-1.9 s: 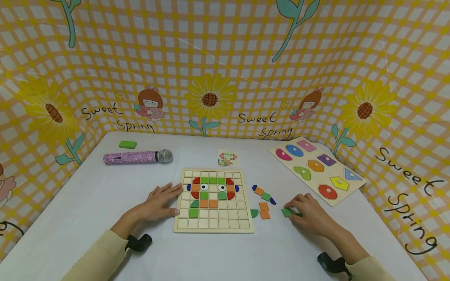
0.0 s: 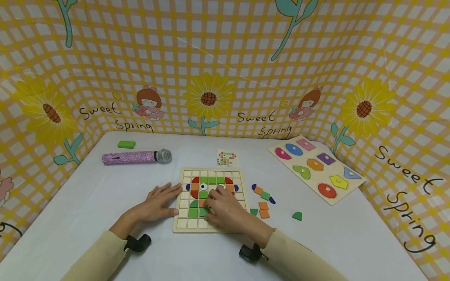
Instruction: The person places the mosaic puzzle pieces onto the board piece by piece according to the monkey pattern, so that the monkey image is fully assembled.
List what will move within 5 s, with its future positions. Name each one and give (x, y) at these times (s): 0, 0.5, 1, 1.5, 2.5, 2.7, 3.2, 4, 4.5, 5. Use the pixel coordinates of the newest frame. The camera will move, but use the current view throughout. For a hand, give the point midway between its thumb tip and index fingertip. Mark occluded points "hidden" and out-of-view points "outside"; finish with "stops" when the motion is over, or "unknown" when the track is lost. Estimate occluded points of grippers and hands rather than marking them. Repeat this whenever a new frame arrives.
orange square tile: (263, 206) (263, 206) (263, 206) (263, 206) (263, 205) (263, 206) (263, 207) (258, 205) (229, 210) (214, 212)
right hand: (216, 211) (216, 211) (220, 209) (255, 206) (277, 205) (278, 205) (277, 206) (271, 204) (243, 209) (230, 210)

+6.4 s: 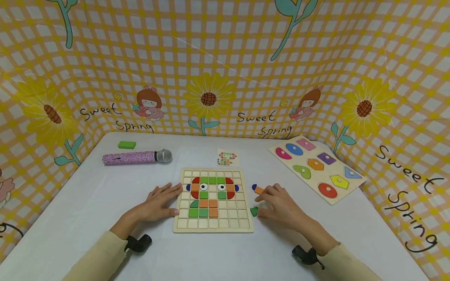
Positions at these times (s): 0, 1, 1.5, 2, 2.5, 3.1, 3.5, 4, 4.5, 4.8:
green quarter-circle tile: hidden (298, 216) (293, 214) (266, 211) (236, 211) (223, 212) stops
right hand: (268, 206) (310, 214) (302, 213) (277, 210) (246, 211) (236, 211) (233, 213) (241, 207) (266, 198) (271, 193)

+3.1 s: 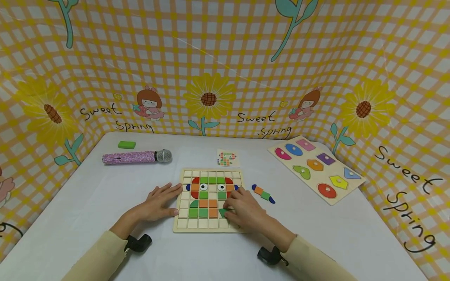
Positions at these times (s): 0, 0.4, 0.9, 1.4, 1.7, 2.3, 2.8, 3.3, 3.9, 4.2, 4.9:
orange square tile: (259, 190) (259, 190) (259, 190) (259, 191) (259, 191) (258, 191) (258, 191) (250, 193) (213, 212) (198, 221) (192, 222)
right hand: (236, 211) (233, 213) (241, 208) (265, 198) (271, 193) (271, 191) (271, 191) (262, 193) (228, 211) (212, 218) (207, 221)

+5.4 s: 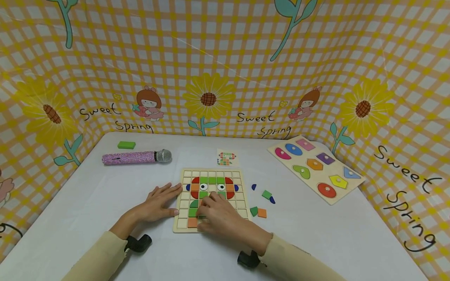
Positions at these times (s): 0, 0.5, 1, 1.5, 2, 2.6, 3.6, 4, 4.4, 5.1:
green square tile: (266, 194) (266, 194) (266, 194) (267, 194) (266, 195) (253, 200) (208, 221) (203, 222) stops
right hand: (211, 220) (246, 213) (274, 205) (280, 197) (279, 197) (267, 201) (224, 219) (219, 220) (218, 220) (238, 215)

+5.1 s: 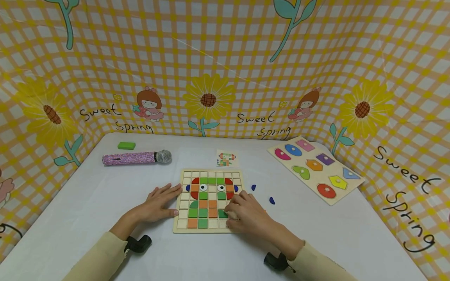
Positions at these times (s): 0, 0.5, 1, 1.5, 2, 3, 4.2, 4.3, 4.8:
orange square tile: (261, 213) (261, 213) (262, 213) (262, 213) (252, 213) (214, 223) stops
right hand: (238, 216) (266, 212) (274, 213) (275, 213) (266, 214) (229, 220) (253, 213) (259, 212) (270, 217)

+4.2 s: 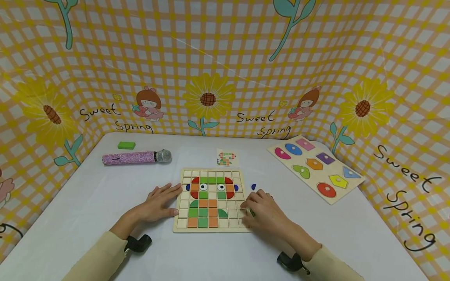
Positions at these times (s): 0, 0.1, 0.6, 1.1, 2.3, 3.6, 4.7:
green quarter-circle tile: (252, 212) (252, 212) (255, 213) (258, 220) (220, 221) (182, 222) (182, 222)
right hand: (253, 213) (259, 212) (270, 217) (270, 221) (234, 219) (198, 221) (252, 204)

